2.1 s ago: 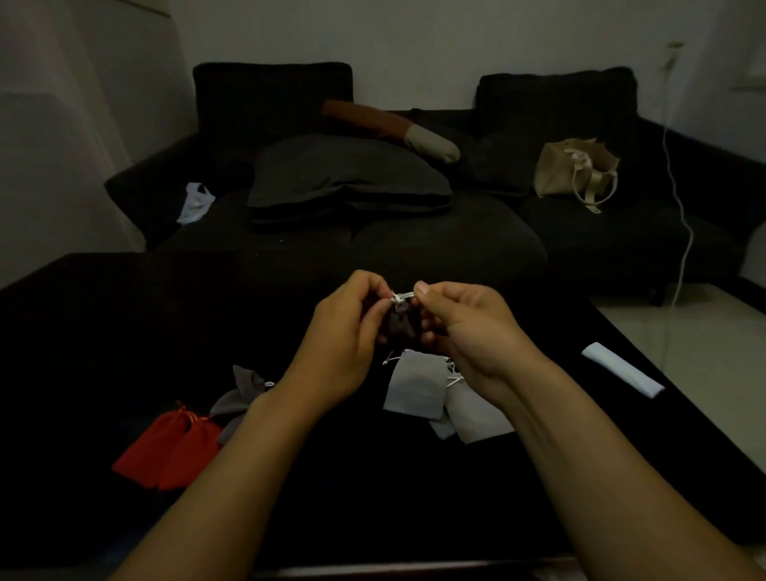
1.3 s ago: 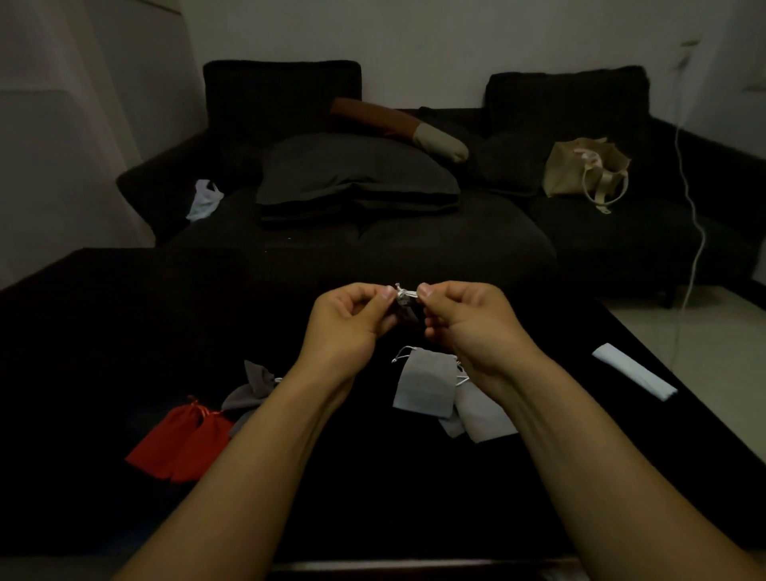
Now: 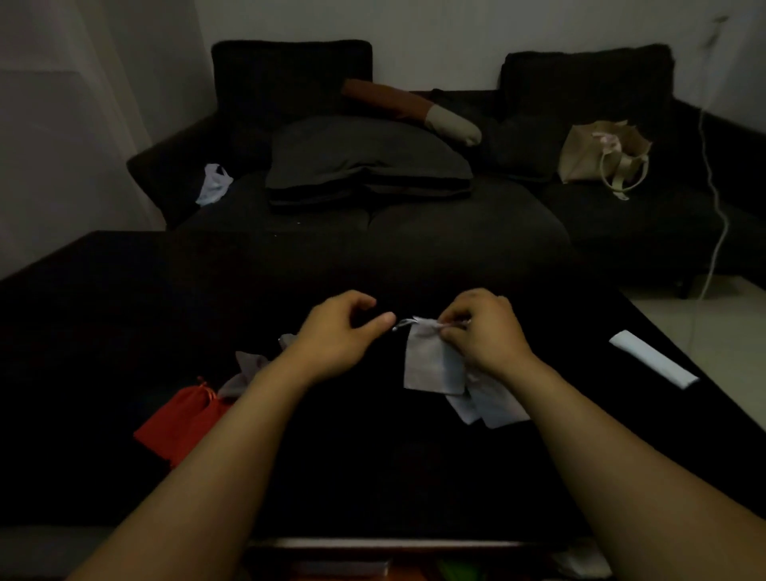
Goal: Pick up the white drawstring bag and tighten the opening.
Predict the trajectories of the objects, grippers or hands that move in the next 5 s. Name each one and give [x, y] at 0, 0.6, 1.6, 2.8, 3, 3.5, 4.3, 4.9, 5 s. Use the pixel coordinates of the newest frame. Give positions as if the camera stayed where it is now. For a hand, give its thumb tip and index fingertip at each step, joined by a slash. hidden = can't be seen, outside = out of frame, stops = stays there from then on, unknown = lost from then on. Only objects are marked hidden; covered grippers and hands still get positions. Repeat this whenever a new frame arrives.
light gray drawstring bag: [433, 357] [432, 289] [460, 297] [448, 330] [467, 361] [464, 366] [444, 347] [438, 334] [434, 326]
left hand: [392, 318]/[376, 300] [391, 246]/[413, 255] [380, 213]/[393, 231] [430, 255]/[450, 260] [454, 271]/[478, 289] [458, 273]/[476, 294] [438, 290]/[444, 272] [435, 280]/[441, 260] [433, 275]/[442, 258]
right hand: [443, 331]/[440, 330] [463, 256]/[452, 252] [524, 200]/[527, 235] [474, 238]/[458, 232] [460, 248]/[440, 247] [461, 253]/[441, 252] [441, 311]/[437, 310] [445, 252]/[436, 271] [440, 258]/[441, 273]

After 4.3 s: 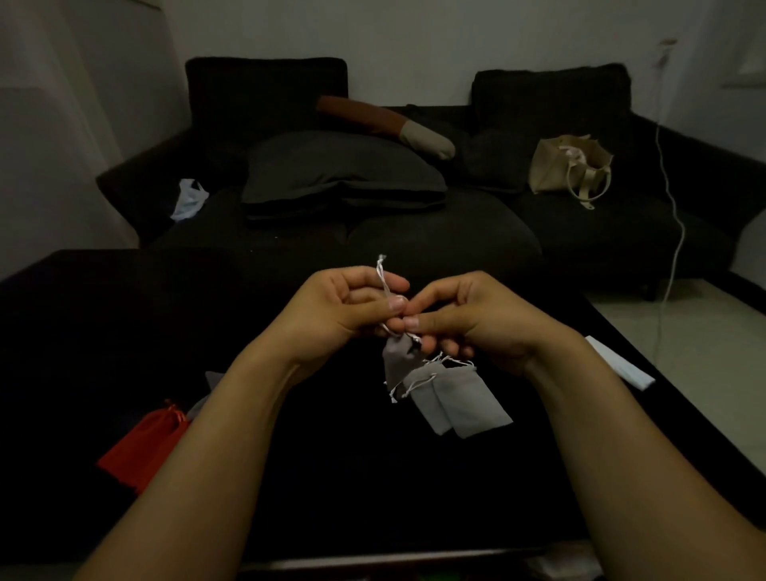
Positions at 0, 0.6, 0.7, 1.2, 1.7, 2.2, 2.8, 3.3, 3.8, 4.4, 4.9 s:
light gray drawstring bag: [403, 362] [398, 350] [394, 342] [389, 323] [394, 311] [395, 320] [392, 332] [408, 328] [406, 330] [367, 362] [363, 368]
left hand: [400, 306]/[406, 288] [398, 296]/[403, 276] [396, 291]/[404, 275] [358, 251]/[377, 269] [330, 238]/[340, 270] [337, 233]/[339, 268] [350, 242]/[356, 282] [385, 298]/[388, 300] [392, 313]/[391, 329] [387, 299]/[391, 312] [383, 308]/[395, 319]
right hand: [404, 326]/[401, 325] [407, 269]/[399, 287] [403, 274]/[403, 289] [426, 255]/[410, 260] [451, 251]/[439, 257] [448, 231]/[437, 249] [416, 256]/[413, 272] [395, 316]/[418, 329] [408, 311]/[433, 325] [388, 317]/[396, 337] [385, 303]/[378, 297]

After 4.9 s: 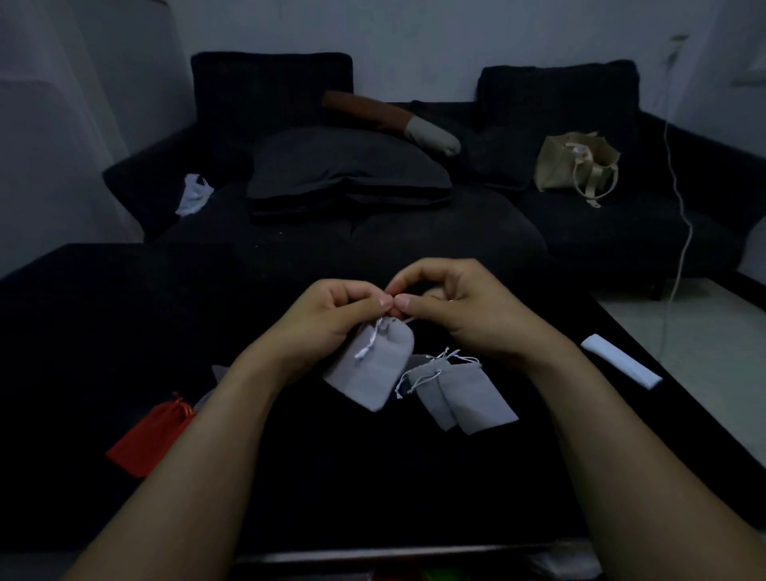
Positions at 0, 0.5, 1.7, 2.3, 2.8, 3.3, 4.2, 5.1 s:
light gray drawstring bag: [371, 363] [390, 399] [377, 336] [385, 339] [397, 379] [421, 354] [409, 337] [406, 350]
left hand: [391, 303]/[403, 314] [400, 331]/[412, 345] [389, 271]/[397, 288] [382, 281]/[375, 264] [408, 329]/[413, 299] [410, 298]/[414, 275] [401, 283]/[401, 262] [409, 301]/[419, 284]
right hand: [393, 299]/[386, 292] [407, 343]/[410, 344] [409, 271]/[411, 277] [415, 294]/[408, 302] [410, 317]/[405, 322] [418, 299]/[416, 300] [411, 292]/[402, 299] [409, 280]/[406, 301]

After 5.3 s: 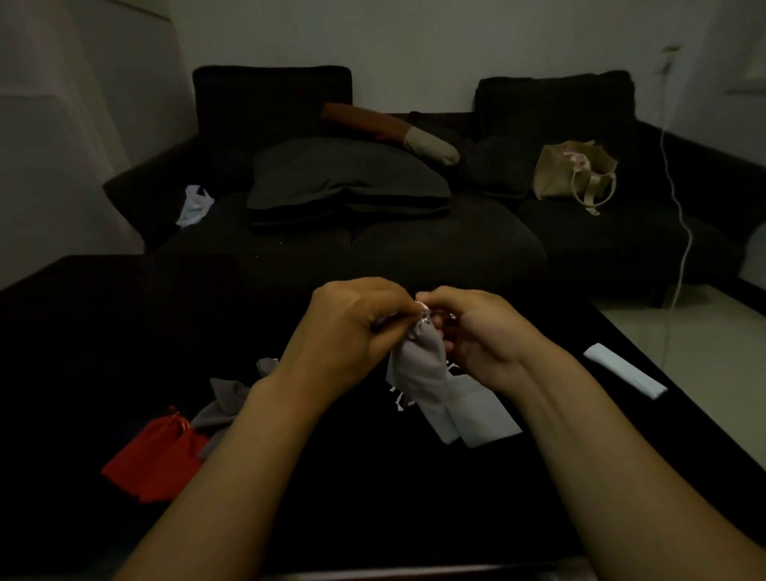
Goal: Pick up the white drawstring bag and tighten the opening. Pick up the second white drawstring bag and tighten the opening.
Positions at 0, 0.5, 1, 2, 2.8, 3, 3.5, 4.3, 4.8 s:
light gray drawstring bag: [418, 361] [411, 318] [404, 316] [321, 374] [255, 409] stops
small dark gray drawstring bag: [415, 378] [415, 378] [415, 378] [415, 378] [415, 378] [415, 380] [411, 351] [401, 317] [411, 310]
light gray drawstring bag: [480, 412] [480, 412] [480, 412] [481, 416] [448, 422] stops
left hand: [411, 316]/[423, 304] [381, 276]/[390, 281] [381, 289]/[395, 288] [324, 397]/[315, 351] [362, 368]/[377, 363] [369, 352]/[385, 363] [396, 343]/[372, 312] [380, 298]/[395, 308] [372, 290]/[394, 310]
right hand: [416, 298]/[422, 309] [426, 278]/[419, 291] [427, 287]/[422, 307] [457, 392]/[447, 374] [442, 383]/[434, 378] [425, 375]/[416, 360] [417, 338]/[413, 336] [430, 299]/[422, 302] [447, 267]/[443, 289]

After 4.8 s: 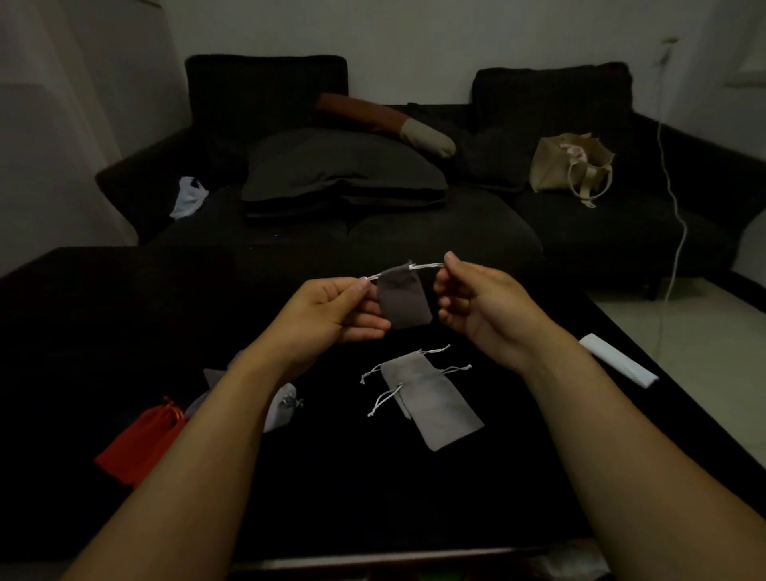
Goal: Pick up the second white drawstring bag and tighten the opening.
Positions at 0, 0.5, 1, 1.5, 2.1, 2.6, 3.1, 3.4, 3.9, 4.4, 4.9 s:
small dark gray drawstring bag: [403, 297] [394, 297] [399, 301] [399, 313] [396, 336] [412, 368] [416, 354] [405, 347] [409, 344] [406, 345] [379, 347]
left hand: [365, 279]/[387, 299] [363, 252]/[384, 265] [347, 247]/[357, 266] [377, 255]/[392, 243] [381, 266]/[400, 285] [425, 303]/[433, 323] [401, 300]/[420, 307] [388, 292]/[402, 295] [393, 291]/[400, 297] [395, 297]/[399, 290] [375, 305]/[378, 286]
right hand: [440, 255]/[436, 277] [438, 257]/[448, 269] [456, 240]/[457, 262] [423, 248]/[416, 247] [420, 258]/[411, 259] [401, 289]/[393, 289] [417, 282]/[414, 290] [393, 299]/[386, 311] [397, 303]/[391, 303] [392, 304]/[392, 299] [384, 299]/[378, 294]

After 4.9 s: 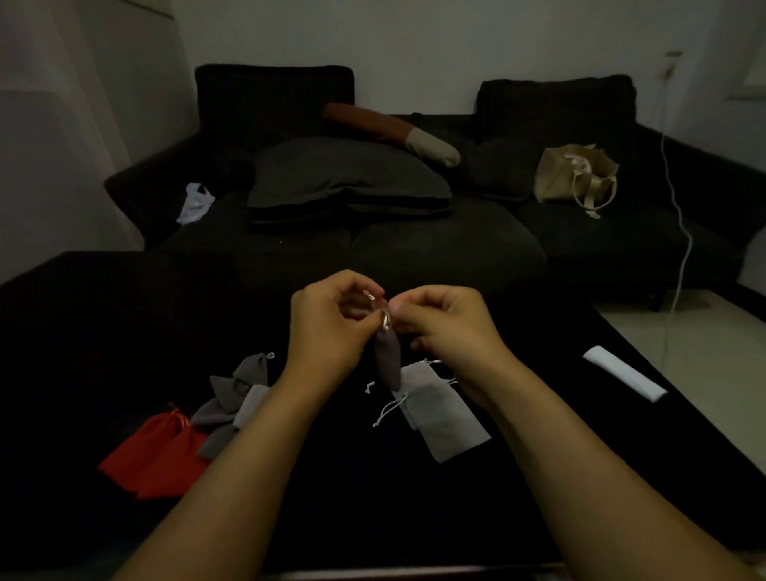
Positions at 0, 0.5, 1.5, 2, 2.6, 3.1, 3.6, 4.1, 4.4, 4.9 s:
small dark gray drawstring bag: [387, 357] [398, 351] [407, 305] [405, 321] [395, 343] [380, 370] [367, 386] [375, 361] [366, 358] [379, 360]
left hand: [383, 315]/[386, 296] [393, 304]/[387, 287] [371, 267]/[394, 285] [383, 320]/[390, 310] [395, 310]/[407, 328] [389, 331]/[398, 330] [383, 349]/[390, 350] [379, 318]/[383, 296] [376, 315]/[379, 294] [387, 318]/[390, 295]
right hand: [392, 309]/[386, 304] [402, 310]/[396, 317] [447, 266]/[462, 285] [402, 334]/[419, 346] [396, 327]/[405, 349] [403, 328]/[397, 327] [389, 349]/[383, 347] [402, 314]/[396, 307] [420, 322]/[413, 320] [403, 342]/[398, 338]

